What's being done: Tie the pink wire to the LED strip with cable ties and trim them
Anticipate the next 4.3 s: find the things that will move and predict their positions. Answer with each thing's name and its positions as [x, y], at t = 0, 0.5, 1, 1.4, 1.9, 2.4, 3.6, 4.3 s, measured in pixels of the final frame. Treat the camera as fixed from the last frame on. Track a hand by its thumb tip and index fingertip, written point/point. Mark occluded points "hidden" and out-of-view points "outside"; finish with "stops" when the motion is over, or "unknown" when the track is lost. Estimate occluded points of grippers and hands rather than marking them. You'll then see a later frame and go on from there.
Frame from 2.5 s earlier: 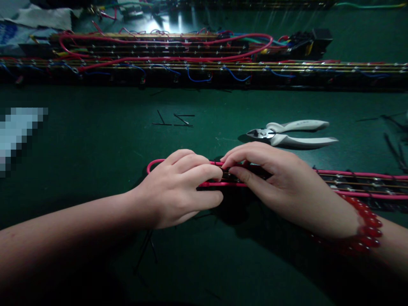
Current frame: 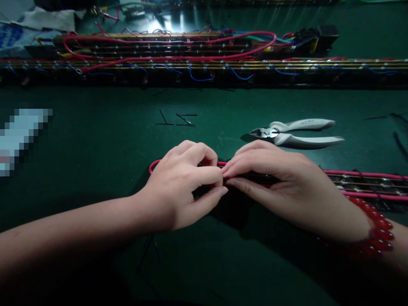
LED strip with pink wire loop: [286, 179] [287, 180] [287, 179] [289, 180] [289, 181] [290, 178] [262, 184] [296, 184]
white-handled cutting pliers: [291, 134] [291, 134] [291, 134] [291, 134] [291, 134] [291, 134] [290, 135] outside
left hand: [221, 182]/[212, 190] [221, 182]/[214, 188] [227, 187]/[215, 186] [226, 185]/[219, 178] [217, 182]/[214, 185] [213, 181]/[214, 186] [217, 181]/[213, 179] [214, 184]/[221, 178]
right hand: [230, 181]/[223, 180] [231, 183]/[223, 186] [229, 184]/[224, 186] [231, 183]/[226, 190] [236, 191]/[233, 200] [228, 212]/[224, 222] [297, 152]/[313, 147] outside

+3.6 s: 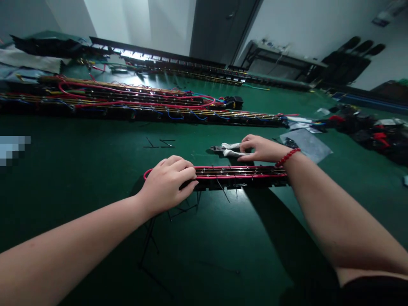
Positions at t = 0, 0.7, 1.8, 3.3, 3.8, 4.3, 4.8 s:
LED strip with pink wire loop: [220, 176] [235, 173] [237, 173] [238, 174] [245, 175] stops
white-handled cutting pliers: [232, 150] [255, 227] [216, 201] [224, 218] [245, 209] [236, 197] [236, 197]
left hand: [195, 179]/[192, 179] [193, 182]/[197, 177] [195, 180]/[196, 181] [186, 191]/[190, 192] [215, 188]/[218, 184] [212, 172]/[213, 173] [213, 172]/[212, 174]
right hand: [237, 159]/[244, 156] [240, 239]/[245, 254] [209, 210]/[216, 213] [227, 228]/[230, 229] [243, 223]/[246, 223] [237, 210]/[242, 210] [236, 207]/[239, 208]

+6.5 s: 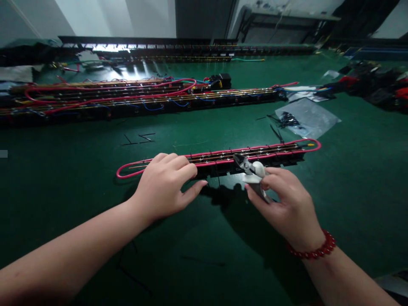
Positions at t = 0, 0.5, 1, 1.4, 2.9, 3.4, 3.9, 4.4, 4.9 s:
LED strip with pink wire loop: [218, 161] [223, 160] [222, 159] [220, 160] [229, 158] [220, 160] [219, 160] [220, 160] [217, 163]
white-handled cutting pliers: [256, 174] [248, 182] [244, 183] [244, 183] hidden [247, 184] [246, 181] [246, 183] [243, 183]
left hand: [201, 179]/[191, 179] [219, 175]/[219, 178] [220, 175]/[220, 174] [219, 173]/[218, 175] [216, 169]/[215, 172] [220, 178]/[221, 178] [218, 179]/[221, 177] [214, 168]/[215, 170] [224, 183]/[223, 183]
right hand: [248, 188]/[258, 190] [248, 194]/[250, 193] stops

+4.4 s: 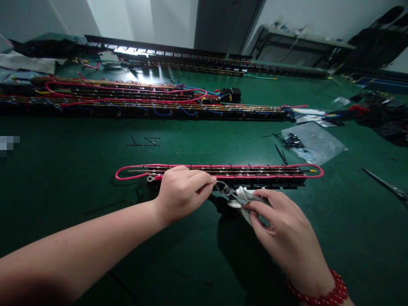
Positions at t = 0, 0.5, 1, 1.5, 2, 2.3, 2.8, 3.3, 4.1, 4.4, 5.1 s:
LED strip with pink wire loop: [220, 174] [216, 177] [217, 176] [217, 177] [214, 177] [212, 178] [213, 178] [217, 175] [224, 173] [230, 171] [160, 126]
white-handled cutting pliers: [244, 201] [241, 200] [240, 200] [239, 200] [234, 200] [233, 199] [246, 191] [214, 212] [189, 205] stops
left hand: [214, 182]/[213, 183] [221, 199]/[220, 198] [220, 198]/[218, 199] [217, 196]/[217, 195] [216, 197]/[216, 197] [216, 202]/[212, 202] [218, 221]/[199, 213] [196, 182]/[197, 175] [168, 173]/[169, 155] [168, 172]/[165, 162] [103, 130]/[98, 123]
right hand: [252, 206]/[246, 207] [248, 207]/[242, 206] [245, 212]/[249, 206] [243, 214]/[250, 212] [228, 208]/[233, 192] [225, 205]/[233, 196] [238, 197]/[242, 185] [209, 221]/[211, 202] [181, 214]/[187, 201] [182, 213]/[185, 200] [185, 211]/[184, 200]

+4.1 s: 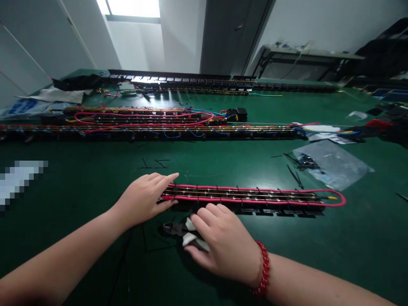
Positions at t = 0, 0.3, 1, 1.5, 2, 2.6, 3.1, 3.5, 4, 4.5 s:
LED strip with pink wire loop: [233, 198] [237, 195] [168, 147] [168, 146] [157, 144] stops
white-handled cutting pliers: [196, 235] [197, 233] [198, 233] [198, 232] [198, 232] [197, 235] [217, 196] stops
bunch of black cable tie offcuts: [155, 163] [155, 163] [155, 163] [155, 163] [155, 163] hidden hidden hidden [277, 180] [283, 206]
left hand: [175, 198]/[177, 179] [175, 197]/[173, 186] [117, 155]/[113, 148] [115, 152]/[114, 145] [134, 163]/[140, 149] [161, 182]/[167, 163] [156, 172]/[163, 159] stops
right hand: [188, 246]/[195, 230] [189, 246]/[192, 230] [192, 243]/[192, 230] [192, 242]/[193, 229] [192, 241]/[191, 230] [194, 239]/[191, 228] [178, 192]/[167, 171] [178, 185]/[174, 168] [251, 185]/[254, 173] [223, 203]/[224, 197]

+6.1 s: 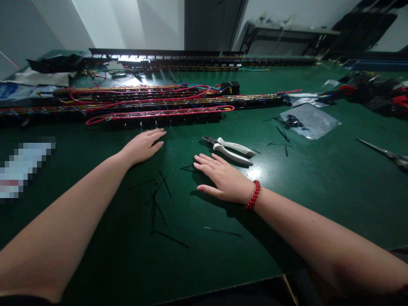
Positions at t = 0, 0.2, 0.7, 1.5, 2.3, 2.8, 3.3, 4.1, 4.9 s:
white-handled cutting pliers: [226, 150] [226, 150] [226, 150] [226, 150] [226, 150] [226, 150] [230, 148] hidden [244, 125]
bunch of black cable tie offcuts: [199, 170] [195, 171] [215, 164] [297, 162] [277, 140] [275, 126] [281, 129] hidden hidden
right hand: [197, 189]/[191, 166] [197, 190]/[188, 166] [216, 186]/[209, 163] [289, 162]/[290, 153] [272, 149]/[273, 142] [265, 129]/[268, 123] [228, 141]/[229, 133] [210, 95]/[213, 88] [190, 48]/[194, 45]

